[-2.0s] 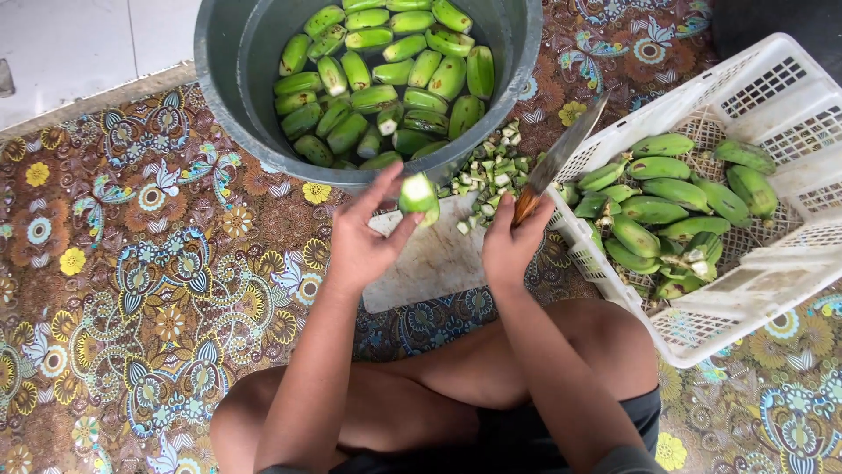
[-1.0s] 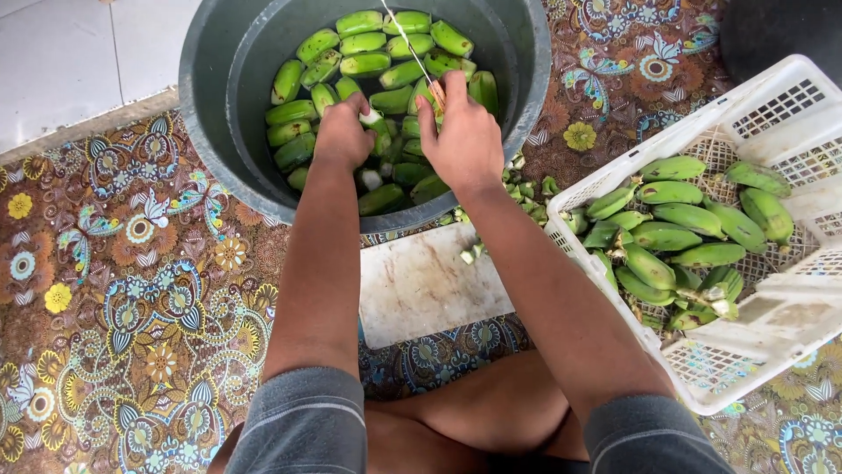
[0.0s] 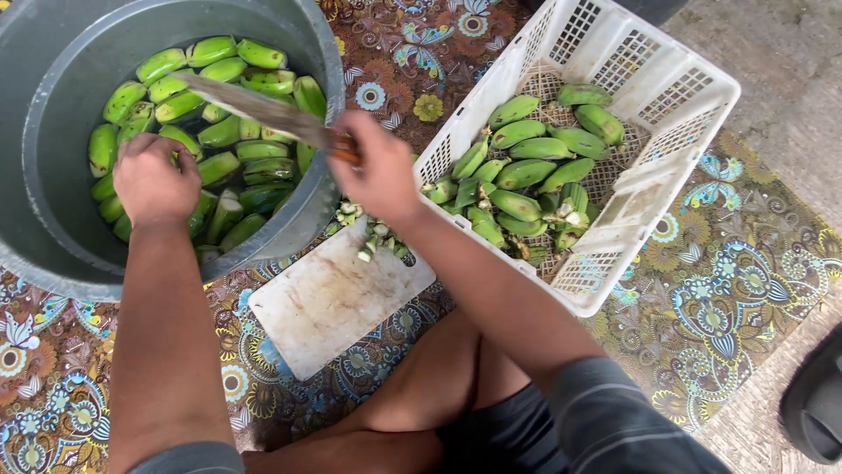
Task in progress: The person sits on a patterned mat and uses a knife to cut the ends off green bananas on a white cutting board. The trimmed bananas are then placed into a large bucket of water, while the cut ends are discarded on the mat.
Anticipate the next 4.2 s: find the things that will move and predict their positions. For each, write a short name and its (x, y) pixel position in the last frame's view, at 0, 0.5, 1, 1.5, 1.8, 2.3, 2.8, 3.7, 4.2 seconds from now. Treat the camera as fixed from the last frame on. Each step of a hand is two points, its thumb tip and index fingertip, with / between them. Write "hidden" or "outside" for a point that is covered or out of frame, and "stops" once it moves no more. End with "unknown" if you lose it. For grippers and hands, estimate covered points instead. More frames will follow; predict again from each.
wooden-handled knife: (270, 115) (582, 138) (586, 139) (586, 130) (645, 145) (563, 140) (543, 155) (520, 166) (539, 156)
green banana bunch with long stalk: (559, 215) (559, 215) (557, 224) (555, 218) (585, 200) (554, 228) (545, 230) (543, 244) hidden
left hand: (179, 152)/(179, 150) (392, 165)/(397, 167) (532, 242)/(544, 202) (538, 219)/(542, 213) (562, 209)/(562, 201) (555, 234)/(546, 213) (553, 216)/(540, 207) (549, 220)/(531, 239) (552, 222)/(538, 241)
right hand: (338, 149)/(337, 133) (573, 179)/(576, 194) (559, 176)/(568, 195) (556, 172)/(566, 188) (617, 142)/(611, 165) (559, 171)/(575, 191) (550, 172)/(576, 183) (547, 190)/(564, 189) (544, 187)/(569, 191)

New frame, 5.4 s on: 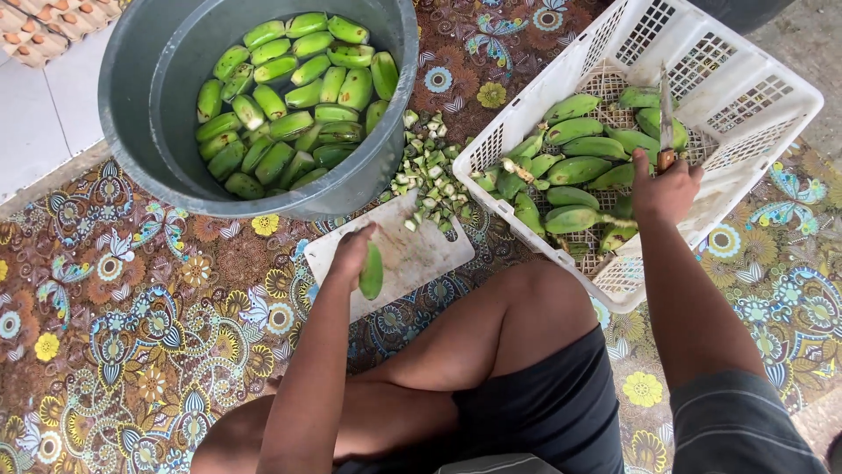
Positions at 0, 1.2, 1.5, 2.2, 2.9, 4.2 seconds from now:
wooden-handled knife: (666, 118) (403, 244) (422, 234) (428, 212) (377, 261) (375, 264)
green banana: (371, 269) (370, 276) (365, 278) (353, 267) (365, 266) (368, 265)
left hand: (375, 223)/(371, 233) (370, 293)/(359, 271) (365, 294)/(356, 273) (350, 282)/(348, 267) (367, 276)/(361, 260) (365, 276)/(361, 263)
right hand: (637, 149)/(667, 172) (401, 265)/(418, 263) (427, 250)/(441, 251) (434, 240)/(445, 237) (394, 299)/(404, 294) (390, 289)/(400, 295)

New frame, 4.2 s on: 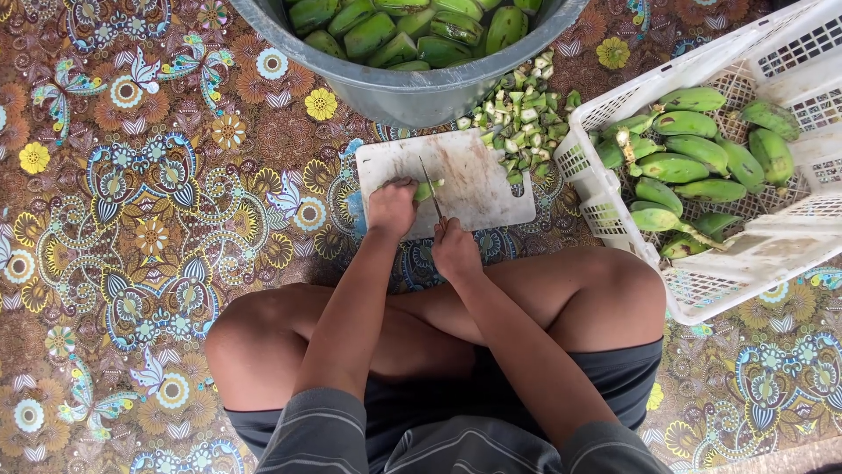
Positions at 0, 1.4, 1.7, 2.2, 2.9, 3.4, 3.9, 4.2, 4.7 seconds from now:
wooden-handled knife: (433, 194) (431, 191) (434, 196) (435, 197) (430, 191) (430, 191) (431, 195) (426, 192) (460, 176)
green banana: (422, 192) (422, 191) (422, 192) (422, 191) (421, 190) (420, 191) (419, 189) (412, 187) (404, 184)
cut banana tip: hidden hidden hidden hidden hidden hidden hidden (432, 182) (454, 168)
left hand: (416, 203)/(416, 188) (415, 202)/(414, 191) (413, 202)/(414, 191) (413, 200)/(413, 192) (411, 201)/(412, 197) (413, 203)/(411, 197) (416, 198)/(412, 195) (412, 200)/(405, 190) (394, 182)/(366, 190)
right hand: (442, 225)/(447, 234) (441, 222)/(447, 233) (445, 224)/(449, 239) (445, 222)/(449, 237) (440, 217)/(443, 232) (441, 219)/(443, 231) (441, 223)/(448, 233) (437, 221)/(446, 231) (456, 205)/(465, 204)

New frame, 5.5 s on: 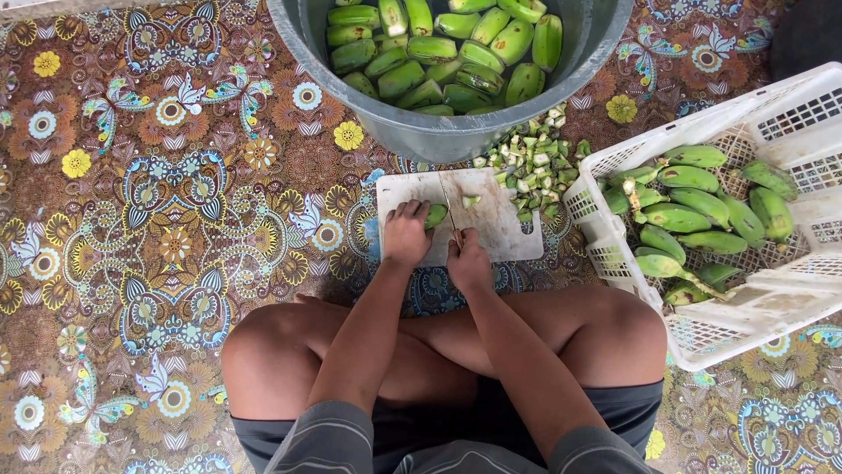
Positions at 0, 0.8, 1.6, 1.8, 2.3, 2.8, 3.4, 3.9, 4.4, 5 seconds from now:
wooden-handled knife: (449, 211) (443, 206) (441, 219) (441, 221) (442, 222) (441, 223) (440, 227) stops
right hand: (454, 241)/(463, 237) (452, 240)/(453, 244) (453, 246)/(452, 256) (451, 249)/(452, 258) (448, 253)/(452, 261) (449, 248)/(452, 261) (447, 248)/(450, 265) (448, 253)/(452, 266) stops

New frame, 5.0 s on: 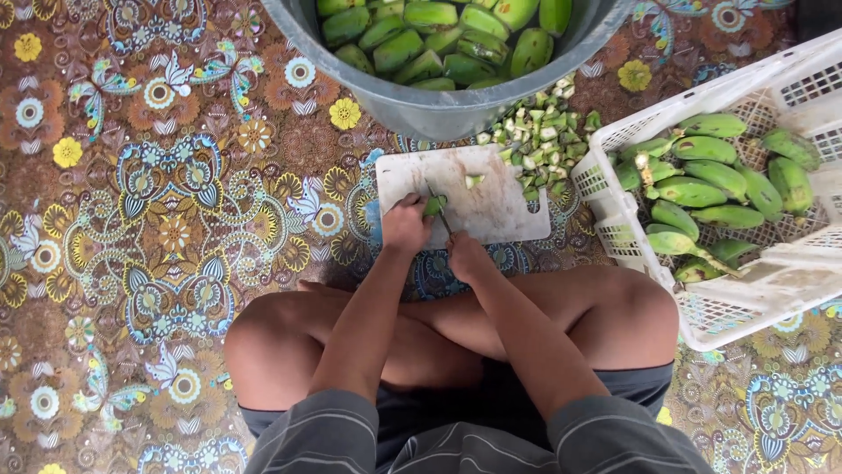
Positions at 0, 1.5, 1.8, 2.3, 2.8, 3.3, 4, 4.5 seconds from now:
wooden-handled knife: (439, 212) (656, 117) outside outside outside outside (738, 119) (829, 205)
green banana: (432, 207) (488, 140) outside (454, 16) hidden hidden hidden hidden
left hand: (431, 219)/(426, 199) (500, 158)/(471, 116) (479, 11)/outside (453, 25)/(445, 1) (444, 47)/(439, 33) (441, 56)/(437, 61) (620, 60)/(614, 68) (703, 281)/(704, 262)
right hand: (449, 238)/(456, 247) (605, 161)/(614, 165) outside outside outside outside (739, 235)/(737, 250) (729, 228)/(772, 249)

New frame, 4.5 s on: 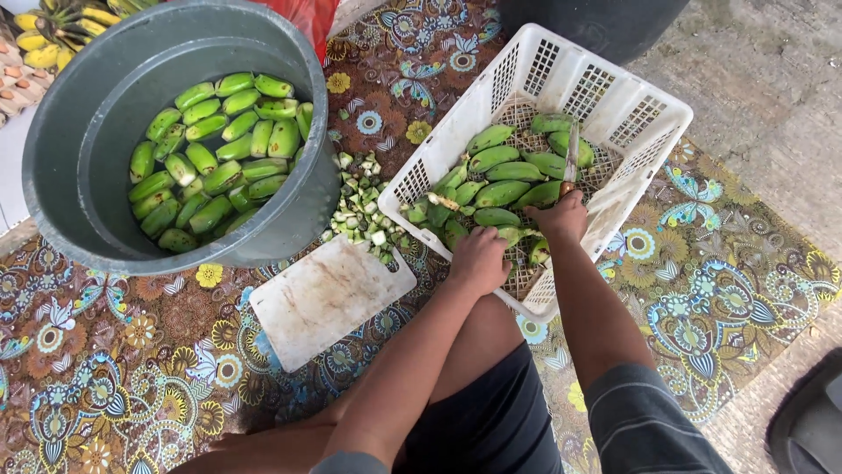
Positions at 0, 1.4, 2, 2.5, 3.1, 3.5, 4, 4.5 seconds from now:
wooden-handled knife: (571, 158) (552, 156) (542, 174) (523, 169) (530, 164) (568, 157) (385, 245) (378, 255)
green banana: hidden hidden hidden hidden (489, 253) (393, 246) (306, 309) (303, 308)
left hand: (509, 264)/(504, 248) (484, 212)/(483, 208) (482, 222)/(480, 218) (486, 231)/(484, 240) (516, 245)/(499, 261) (412, 218)/(385, 199) (317, 320)/(295, 293) (311, 325)/(288, 301)
right hand: (524, 208)/(565, 206) (499, 201)/(539, 204) (494, 207)/(529, 213) (496, 208)/(529, 205) (505, 205)/(536, 199) (542, 176)/(551, 194) (390, 269)/(390, 256) (385, 276)/(392, 265)

